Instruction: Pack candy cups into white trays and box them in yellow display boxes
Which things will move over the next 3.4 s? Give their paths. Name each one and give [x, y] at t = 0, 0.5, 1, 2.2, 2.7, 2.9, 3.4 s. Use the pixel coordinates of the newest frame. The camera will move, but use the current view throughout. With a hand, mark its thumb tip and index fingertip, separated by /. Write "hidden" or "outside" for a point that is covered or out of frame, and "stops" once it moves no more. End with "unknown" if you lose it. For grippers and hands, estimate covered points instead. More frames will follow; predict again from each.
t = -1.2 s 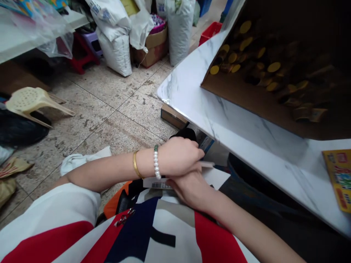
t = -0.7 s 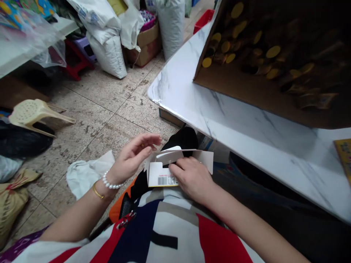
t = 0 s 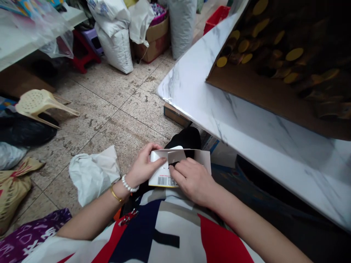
yellow display box with window lid: [174, 168] [182, 171] [178, 170] [172, 172] [174, 173] stops
left hand: [165, 158]/[162, 151] [171, 162]/[167, 145] [165, 158]/[162, 145] [167, 167]/[172, 154] [170, 163]/[172, 156] [170, 164]/[171, 152] [169, 170]/[172, 157]
right hand: [172, 172]/[172, 174] [231, 167]/[236, 148] [215, 166]/[204, 146] [178, 172]/[178, 153] [184, 168]/[181, 152] [181, 169]/[179, 152] [185, 171]/[177, 154]

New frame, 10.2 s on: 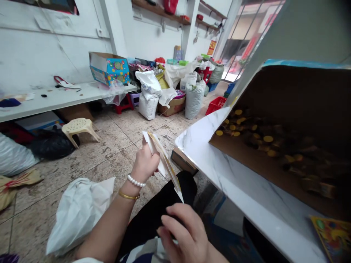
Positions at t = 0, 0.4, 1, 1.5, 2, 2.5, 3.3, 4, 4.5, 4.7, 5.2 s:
yellow display box with window lid: [163, 162] [176, 166] [175, 190] [185, 202] [186, 201] [199, 204] [187, 202] [180, 191] [177, 187] stops
left hand: [156, 152]/[155, 148] [165, 172]/[162, 163] [170, 188]/[163, 160] [179, 191]/[175, 169] [170, 192]/[173, 192] [191, 211]/[196, 208] [187, 193]/[186, 171] [168, 190]/[174, 165] [163, 192]/[164, 172] [171, 193]/[171, 178] [164, 172]/[163, 170]
right hand: [165, 228]/[164, 213] [171, 185]/[170, 174] [180, 205]/[178, 202] [195, 225]/[188, 218] [192, 225]/[189, 228] [193, 225]/[185, 226] [185, 234]/[188, 232] [188, 211]/[189, 211] [190, 198]/[190, 196] [190, 197]/[189, 188] [197, 199]/[188, 182]

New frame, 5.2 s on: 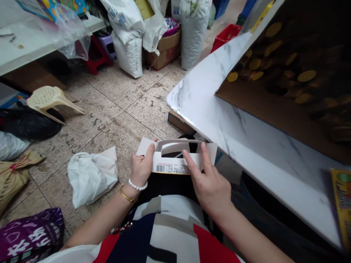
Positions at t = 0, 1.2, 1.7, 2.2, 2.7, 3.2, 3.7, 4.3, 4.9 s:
yellow display box with window lid: [175, 157] [176, 157] [177, 161] [177, 160] [180, 162] stops
left hand: [154, 142]/[155, 139] [166, 157]/[163, 142] [168, 167]/[152, 139] [165, 154]/[158, 140] [167, 162]/[160, 142] [164, 150]/[162, 143] [165, 159]/[160, 141] [165, 150]/[161, 133] [166, 170]/[168, 152]
right hand: [197, 167]/[186, 151] [195, 156]/[205, 140] [190, 163]/[197, 139] [194, 154]/[194, 141] [208, 147]/[193, 147] unknown

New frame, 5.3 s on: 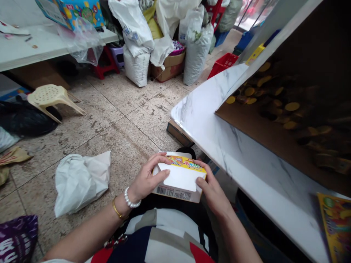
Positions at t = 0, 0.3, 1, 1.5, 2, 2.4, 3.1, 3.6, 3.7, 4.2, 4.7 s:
yellow display box with window lid: [179, 177] [178, 177] [179, 179] [177, 181] [177, 187] [182, 216] [245, 158] [227, 148] [225, 146] [239, 149] [209, 121]
left hand: [169, 169]/[169, 164] [174, 183]/[173, 159] [169, 178]/[174, 163] [169, 168]/[170, 155] [159, 191]/[164, 181] [110, 215]/[112, 195] [239, 155]/[218, 119] [196, 129]/[167, 95] [193, 136]/[185, 125] unknown
right hand: [199, 175]/[194, 161] [194, 172]/[194, 163] [193, 175]/[193, 163] [194, 172]/[193, 166] [209, 183]/[199, 172] outside/[227, 169] [261, 169]/[279, 145] [254, 169]/[268, 137] [261, 163]/[266, 138] [290, 168]/[265, 136] [280, 85]/[270, 80]

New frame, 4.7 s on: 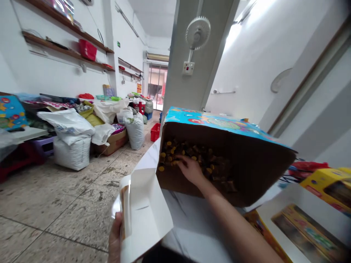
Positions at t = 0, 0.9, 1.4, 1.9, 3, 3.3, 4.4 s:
yellow display box with window lid: [144, 213] [153, 212] [157, 212] [154, 225] hidden hidden hidden
right hand: [175, 164]/[171, 160] [171, 143]/[173, 139] [172, 160]/[174, 155] [186, 178]/[184, 176] [183, 193]/[178, 180] [182, 192]/[175, 182] [194, 182]/[187, 176]

